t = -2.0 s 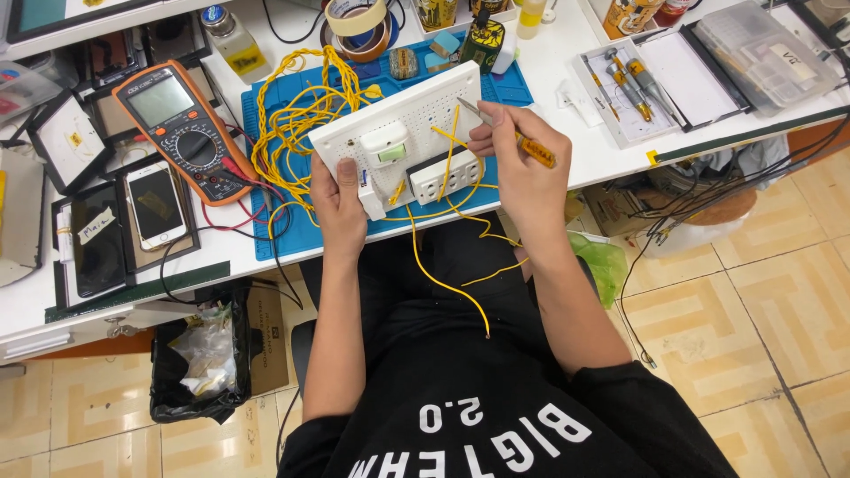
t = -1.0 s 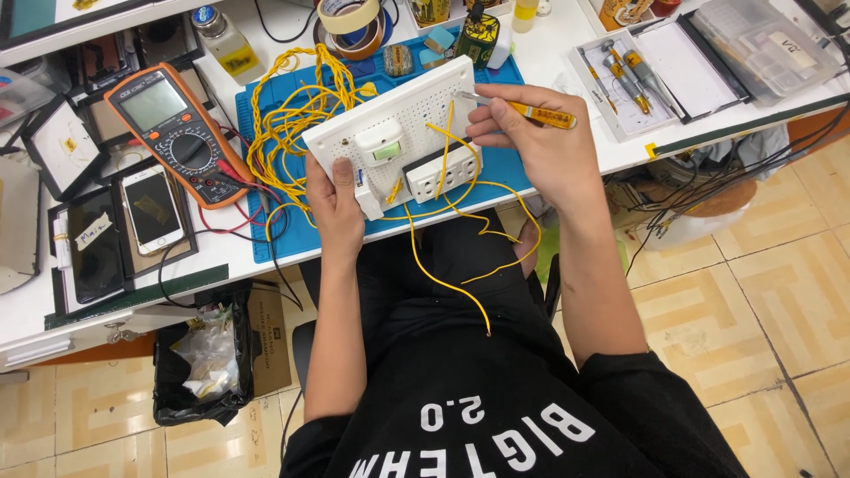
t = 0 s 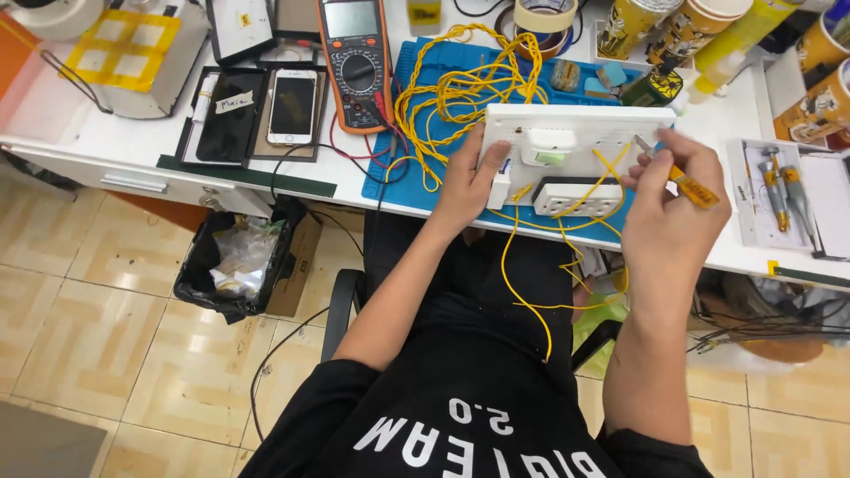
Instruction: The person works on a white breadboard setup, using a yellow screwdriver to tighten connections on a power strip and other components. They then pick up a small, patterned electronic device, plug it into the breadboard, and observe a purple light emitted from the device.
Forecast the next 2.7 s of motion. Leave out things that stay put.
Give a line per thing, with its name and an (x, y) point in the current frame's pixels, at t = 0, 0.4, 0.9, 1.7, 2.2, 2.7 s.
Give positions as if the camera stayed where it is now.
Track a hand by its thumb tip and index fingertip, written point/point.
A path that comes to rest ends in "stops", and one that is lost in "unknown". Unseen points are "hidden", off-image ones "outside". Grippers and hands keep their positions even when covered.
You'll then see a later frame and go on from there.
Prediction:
white perforated board with socket and wiring: (568, 157) (563, 154) (558, 148) stops
yellow-handled screwdriver: (676, 173) (660, 184) (670, 186) (704, 171) (683, 183) (668, 190)
right hand: (668, 153)/(664, 132) (652, 166)/(647, 146) (668, 183)/(640, 156) (675, 157)/(658, 145) (662, 165)/(649, 148) (661, 164)/(649, 142)

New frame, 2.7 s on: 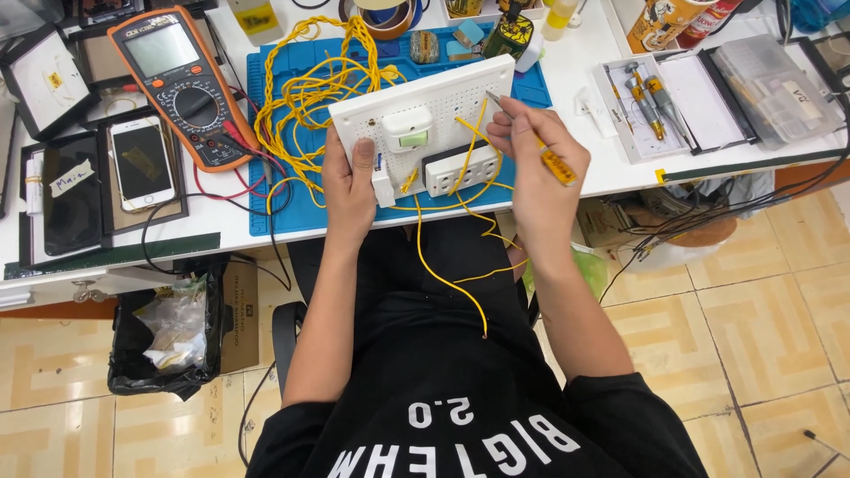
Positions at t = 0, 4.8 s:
white perforated board with socket and wiring: (422, 129) (440, 128)

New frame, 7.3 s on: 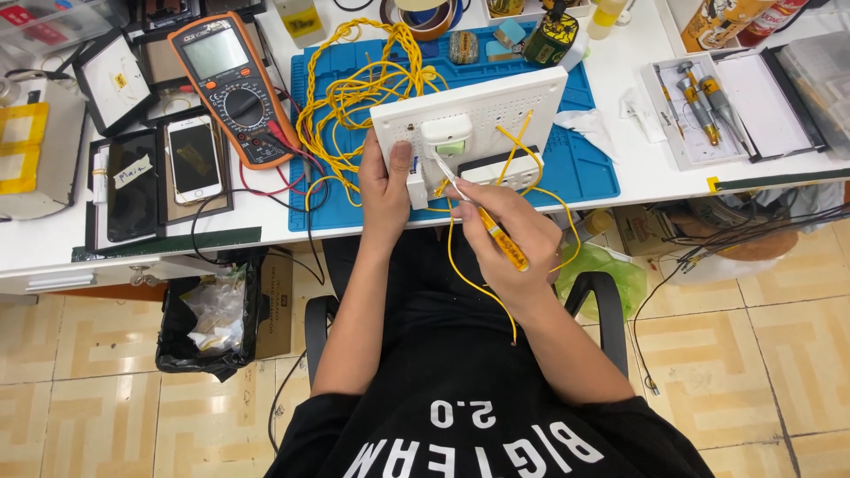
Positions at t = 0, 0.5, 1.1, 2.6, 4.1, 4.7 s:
white perforated board with socket and wiring: (469, 134) (468, 135) (466, 131) (455, 119) stops
yellow-handled screwdriver: (482, 214) (459, 196) (574, 244) (505, 213) (518, 244) (508, 199)
left hand: (400, 140)/(402, 118) (401, 141)/(404, 122) (398, 138)/(396, 112) (386, 126)/(392, 104) stops
right hand: (459, 203)/(457, 183) (436, 185)/(432, 166) (559, 230)/(557, 212) (482, 200)/(481, 185) (493, 231)/(506, 220) (485, 186)/(488, 173)

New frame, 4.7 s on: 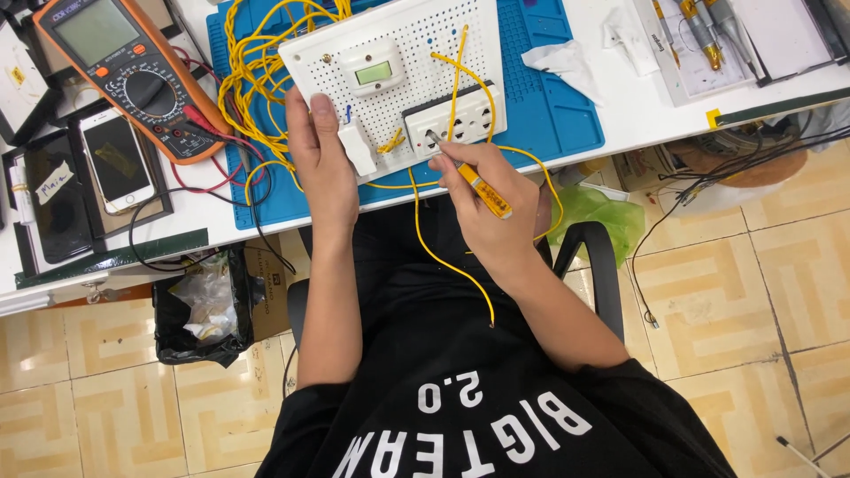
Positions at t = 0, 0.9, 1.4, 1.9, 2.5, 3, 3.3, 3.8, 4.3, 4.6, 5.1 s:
yellow-handled screwdriver: (470, 175) (540, 190) (512, 184) (503, 182) (547, 175) (759, 44) (687, 43) stops
black-and-yellow patterned UV lamp: outside outside outside outside outside outside outside outside outside (568, 90) (475, 139)
right hand: (441, 163)/(443, 148) (513, 164)/(512, 168) (489, 164)/(484, 163) (476, 160)/(473, 153) (535, 162)/(528, 139) (742, 19)/(728, 26) (673, 56)/outside outside outside (603, 84)/(619, 27) (523, 142)/(545, 61)

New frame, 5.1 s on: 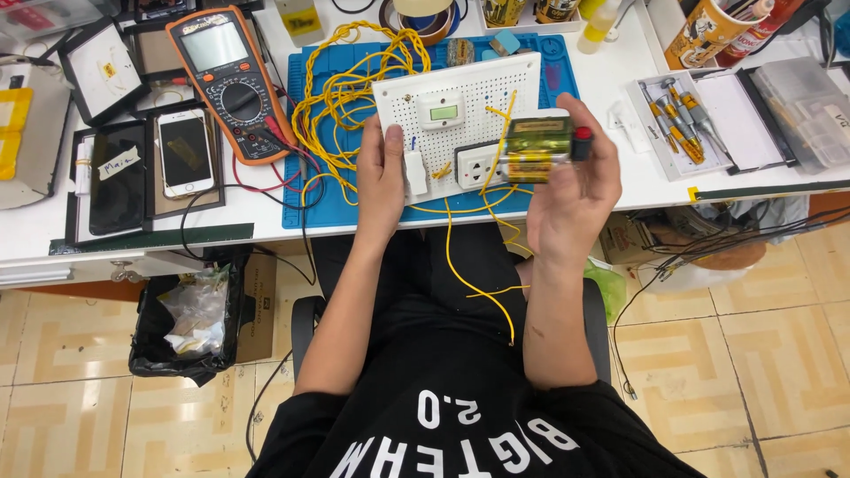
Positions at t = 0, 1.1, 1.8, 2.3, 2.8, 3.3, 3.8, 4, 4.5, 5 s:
black-and-yellow patterned UV lamp: (541, 149) (612, 146) (591, 147) (520, 182) (487, 211) (464, 232) (518, 217) (532, 210) (509, 208) (507, 208)
right hand: (563, 167)/(582, 113) (628, 155)/(616, 118) (568, 159)/(689, 120) (471, 206)/(556, 160) (463, 244)/(508, 187) (446, 263)/(489, 214) (488, 229)/(544, 203) (506, 215)/(561, 191) (485, 230)/(539, 170) (482, 215)/(548, 177)

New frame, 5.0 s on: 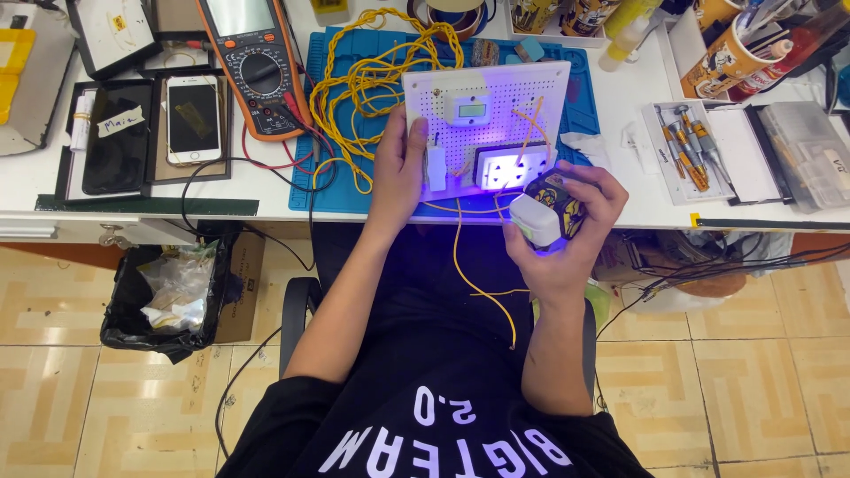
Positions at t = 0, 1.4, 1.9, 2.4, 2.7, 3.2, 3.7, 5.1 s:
white perforated board with socket and wiring: (485, 127) (485, 128) (503, 136) stops
black-and-yellow patterned UV lamp: (549, 210) (556, 207) (546, 56) (546, 54) (508, 48) (504, 40) (508, 66) (534, 47)
left hand: (421, 119)/(426, 99) (421, 119)/(423, 100) (387, 120)/(371, 101) (520, 90)/(535, 27) (482, 45)/outside (486, 54)/outside (500, 84)/(497, 29) (497, 56)/(499, 16)
right hand: (502, 217)/(573, 186) (521, 223)/(586, 181) (503, 96)/(567, 6) (530, 85)/(558, 11) (508, 79)/outside (503, 74)/outside (548, 49)/(529, 29) (515, 71)/(551, 12)

